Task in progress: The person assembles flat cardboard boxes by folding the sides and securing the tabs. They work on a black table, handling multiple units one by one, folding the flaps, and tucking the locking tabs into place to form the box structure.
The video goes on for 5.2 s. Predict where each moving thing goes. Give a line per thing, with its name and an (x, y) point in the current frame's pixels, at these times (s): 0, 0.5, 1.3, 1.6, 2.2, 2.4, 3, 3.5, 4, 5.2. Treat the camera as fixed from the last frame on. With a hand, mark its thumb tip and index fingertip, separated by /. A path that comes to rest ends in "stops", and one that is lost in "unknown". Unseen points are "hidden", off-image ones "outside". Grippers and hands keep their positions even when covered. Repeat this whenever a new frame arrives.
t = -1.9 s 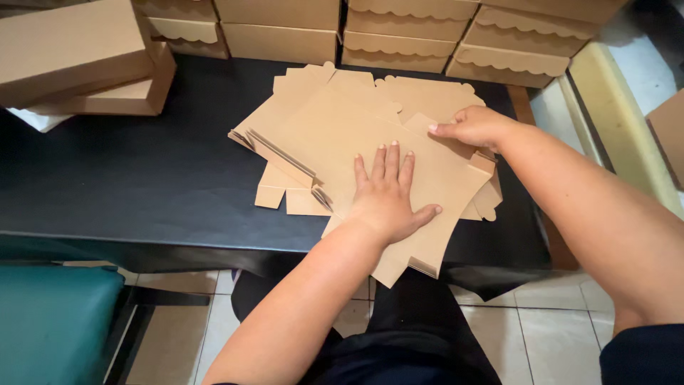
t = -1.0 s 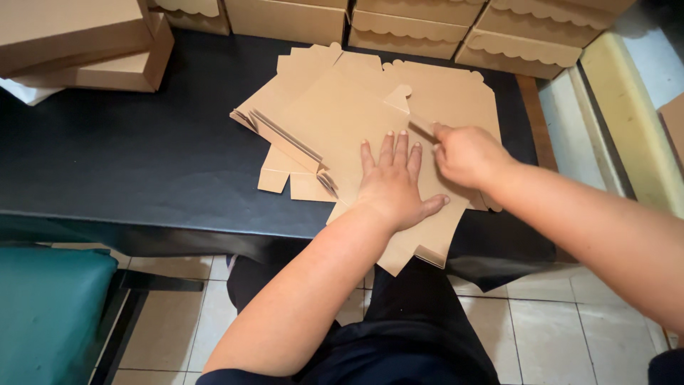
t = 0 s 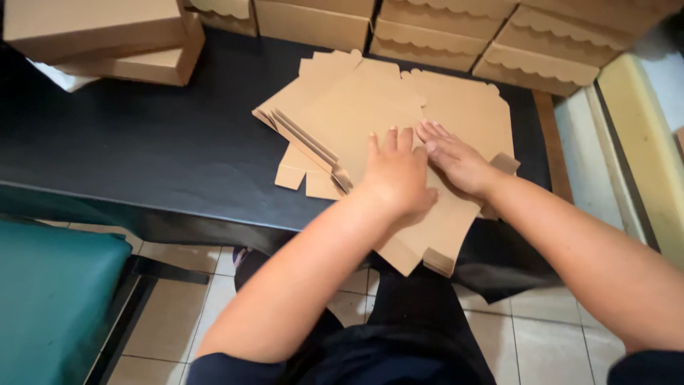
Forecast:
stack of flat cardboard box blanks: (385, 155) (396, 172) (422, 179) (429, 182) (424, 188) (424, 190) (425, 190) (424, 190) (428, 186) (431, 193)
left hand: (433, 197)/(417, 149) (324, 106)/(301, 88) (371, 92)/(375, 78) (367, 86)/(370, 87) (373, 88)/(370, 99) (371, 92)/(367, 101) (359, 90)/(375, 97) (368, 96)/(372, 103) (374, 91)/(369, 94) (385, 120)/(373, 85)
right hand: (429, 147)/(419, 130) (411, 105)/(415, 87) (387, 90)/(387, 68) (386, 91)/(399, 65) (380, 98)/(386, 80) (382, 96)/(388, 85) (381, 105)/(371, 91) (396, 105)/(398, 75) (400, 126)/(414, 103) (392, 117)/(392, 117)

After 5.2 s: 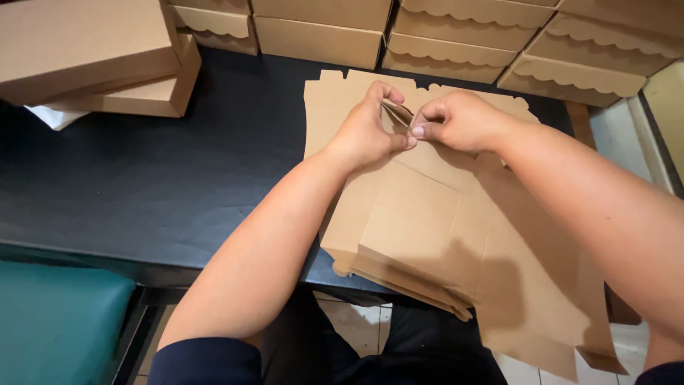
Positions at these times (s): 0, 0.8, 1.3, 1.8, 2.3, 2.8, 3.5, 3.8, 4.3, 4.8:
stack of flat cardboard box blanks: (465, 225) (454, 217) (453, 204) (452, 206) (453, 202) (450, 205) (458, 218) (463, 180) (465, 181) (456, 179)
left hand: (412, 142)/(397, 102) (406, 132)/(391, 87) (390, 123)/(377, 86) (385, 127)/(370, 94) (383, 122)/(367, 88) (381, 120)/(367, 91) (397, 94)/(390, 81) (386, 117)/(384, 85) (375, 125)/(390, 100) (367, 123)/(381, 102)
right hand: (418, 135)/(417, 134) (448, 152)/(451, 140) (469, 151)/(478, 125) (461, 155)/(461, 151) (477, 178)/(450, 152) (467, 173)/(449, 145) (415, 167)/(402, 142) (461, 96)/(456, 82) (412, 197)/(399, 179) (407, 224)/(385, 190)

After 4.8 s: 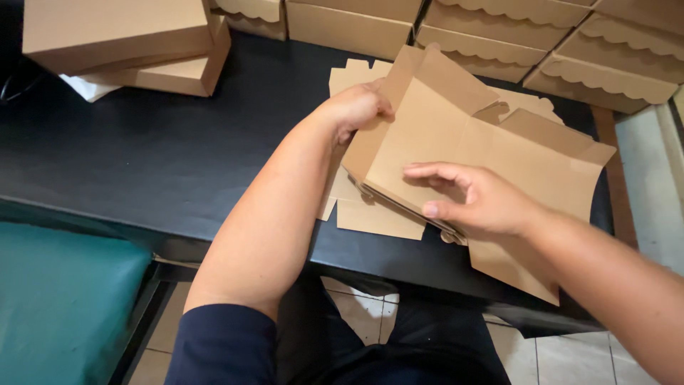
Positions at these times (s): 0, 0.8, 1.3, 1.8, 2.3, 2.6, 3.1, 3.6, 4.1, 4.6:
stack of flat cardboard box blanks: (476, 171) (470, 185) (453, 191) (449, 153) (534, 131) stops
single cardboard box blank: hidden (470, 159) (487, 158) (662, 78) (588, 37) (487, 95) (471, 81) (485, 67) (490, 69) (470, 70)
left hand: (390, 112)/(405, 93) (390, 54)/(416, 79) (371, 38)/(414, 74) (354, 95)/(349, 55) (487, 134)/(499, 41) (444, 62)/(440, 32) (429, 58)/(418, 25) (416, 17)/outside (608, 86)/(596, 81) (560, 91)/(557, 82)
right hand: (426, 209)/(407, 175) (438, 194)/(439, 200) (483, 167)/(490, 174) outside (534, 114)/(522, 87) (623, 83)/(636, 53) (586, 110)/(594, 91) (637, 90)/(653, 68) (613, 116)/(626, 92) (628, 107)/(647, 100)

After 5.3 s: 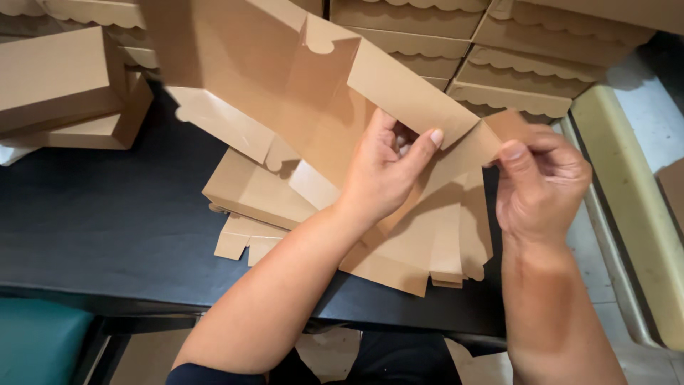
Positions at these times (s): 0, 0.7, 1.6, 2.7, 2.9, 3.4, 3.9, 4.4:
single cardboard box blank: (326, 107) (341, 99) (332, 100) (300, 114) (303, 111) (340, 103) (373, 105) (367, 115)
left hand: (435, 138)/(428, 110) (408, 107)/(414, 111) (406, 116)/(412, 115) (440, 139)/(440, 129) (444, 142)/(444, 126) (417, 117)/(420, 116) (499, 206)/(473, 127) (449, 188)/(465, 156)
right hand: (507, 148)/(512, 144) (449, 167)/(456, 151) (453, 150)/(461, 136) (467, 155)/(481, 137) (464, 149)/(475, 137) (459, 168)/(464, 158) (477, 146)/(509, 111) (495, 133)/(503, 112)

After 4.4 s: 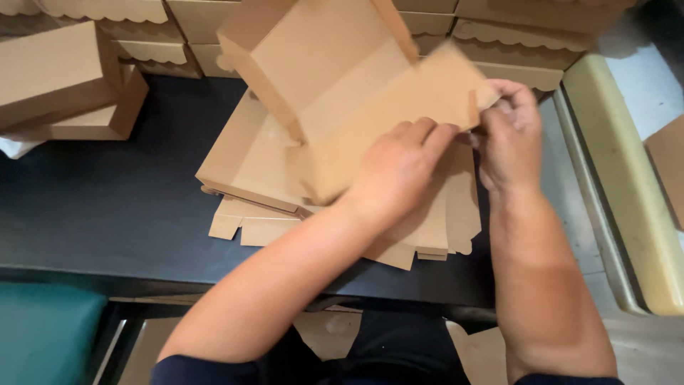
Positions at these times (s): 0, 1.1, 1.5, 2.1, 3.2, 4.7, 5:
single cardboard box blank: (358, 96) (292, 126) (306, 112) (352, 113) (301, 166) (278, 217) (278, 226)
left hand: (438, 164)/(453, 132) (379, 157)/(368, 160) (401, 166)/(388, 169) (423, 204)/(414, 204) (392, 203)/(381, 202) (391, 262)/(386, 258) (394, 254)/(389, 248)
right hand: (484, 112)/(491, 91) (401, 151)/(399, 155) (430, 137)/(425, 135) (450, 150)/(448, 148) (416, 185)/(416, 178) (405, 278)/(410, 271) (409, 275)/(411, 263)

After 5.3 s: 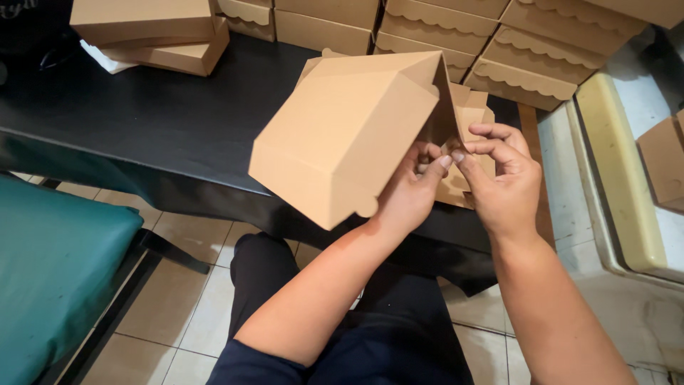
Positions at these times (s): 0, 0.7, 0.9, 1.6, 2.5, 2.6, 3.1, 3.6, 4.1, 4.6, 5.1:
single cardboard box blank: (358, 123) (355, 138) (349, 147) (350, 154) (355, 163) (351, 167) (353, 166) (353, 170) (368, 146) (465, 95) (448, 95)
left hand: (449, 156)/(443, 158) (451, 148)/(446, 145) (456, 145)/(449, 142) (453, 148)/(443, 146) (454, 141)/(454, 128) (443, 134)/(444, 122) (425, 143)/(424, 129) (417, 147)/(415, 132) (421, 141)/(416, 123) (452, 125)/(450, 99) (367, 78)/(322, 39)
right hand: (455, 157)/(462, 149) (458, 142)/(465, 135) (462, 143)/(466, 134) (470, 140)/(475, 135) (479, 143)/(480, 137) (478, 143)/(481, 135) (475, 142)/(478, 136) (467, 146)/(467, 137) (448, 137)/(474, 114) (524, 103)/(524, 109) (515, 145)/(512, 151)

